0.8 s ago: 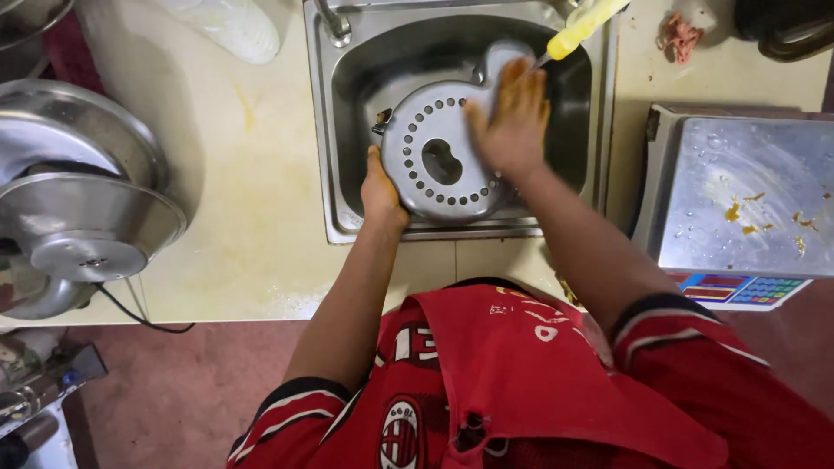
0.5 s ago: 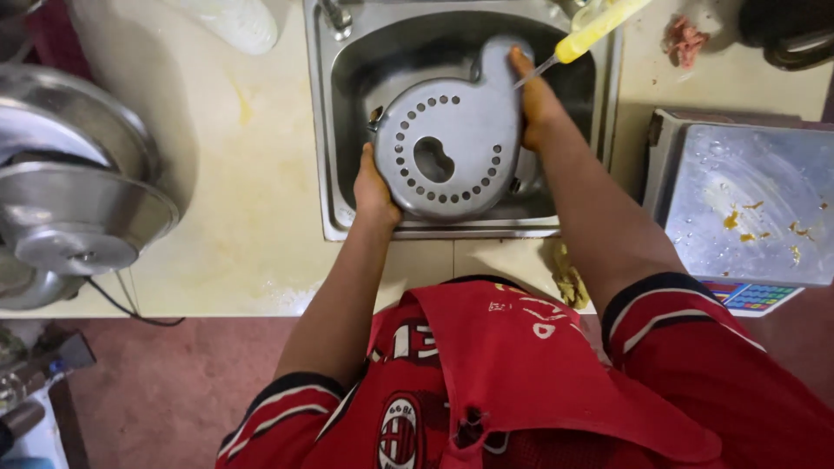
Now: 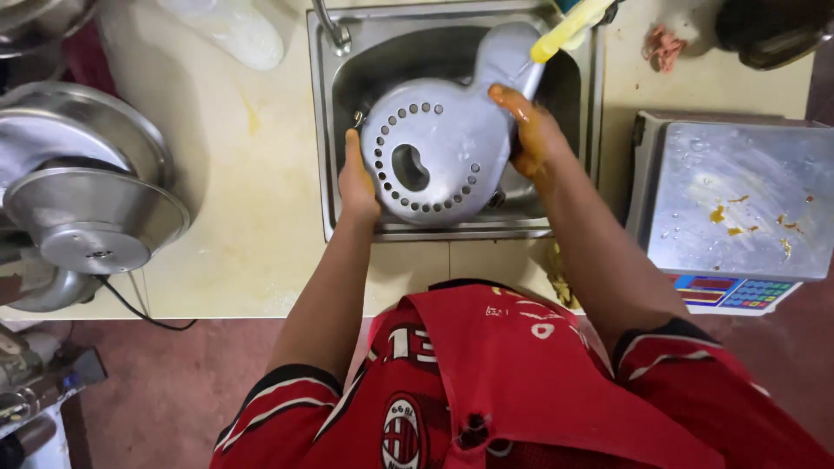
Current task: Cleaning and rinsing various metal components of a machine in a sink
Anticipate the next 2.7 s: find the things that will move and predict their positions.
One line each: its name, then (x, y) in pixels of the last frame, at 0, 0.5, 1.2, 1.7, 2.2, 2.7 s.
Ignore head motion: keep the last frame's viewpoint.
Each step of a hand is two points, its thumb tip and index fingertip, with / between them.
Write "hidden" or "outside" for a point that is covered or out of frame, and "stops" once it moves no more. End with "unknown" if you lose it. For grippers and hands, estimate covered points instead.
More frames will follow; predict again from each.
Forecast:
perforated metal machine cover with cylindrical chute: (448, 135) (512, 123) (500, 145) (473, 130) (478, 102) (429, 106)
left hand: (351, 131)/(375, 134) (529, 49)/(532, 60) (547, 80)/(566, 50) (493, 94)/(479, 111) (471, 48)/(469, 63) (386, 72)/(396, 70)
right hand: (492, 93)/(488, 94) (495, 142)/(521, 109) (482, 188)/(507, 139) (485, 191)/(490, 129) (533, 91)/(533, 58) (508, 40)/(507, 16)

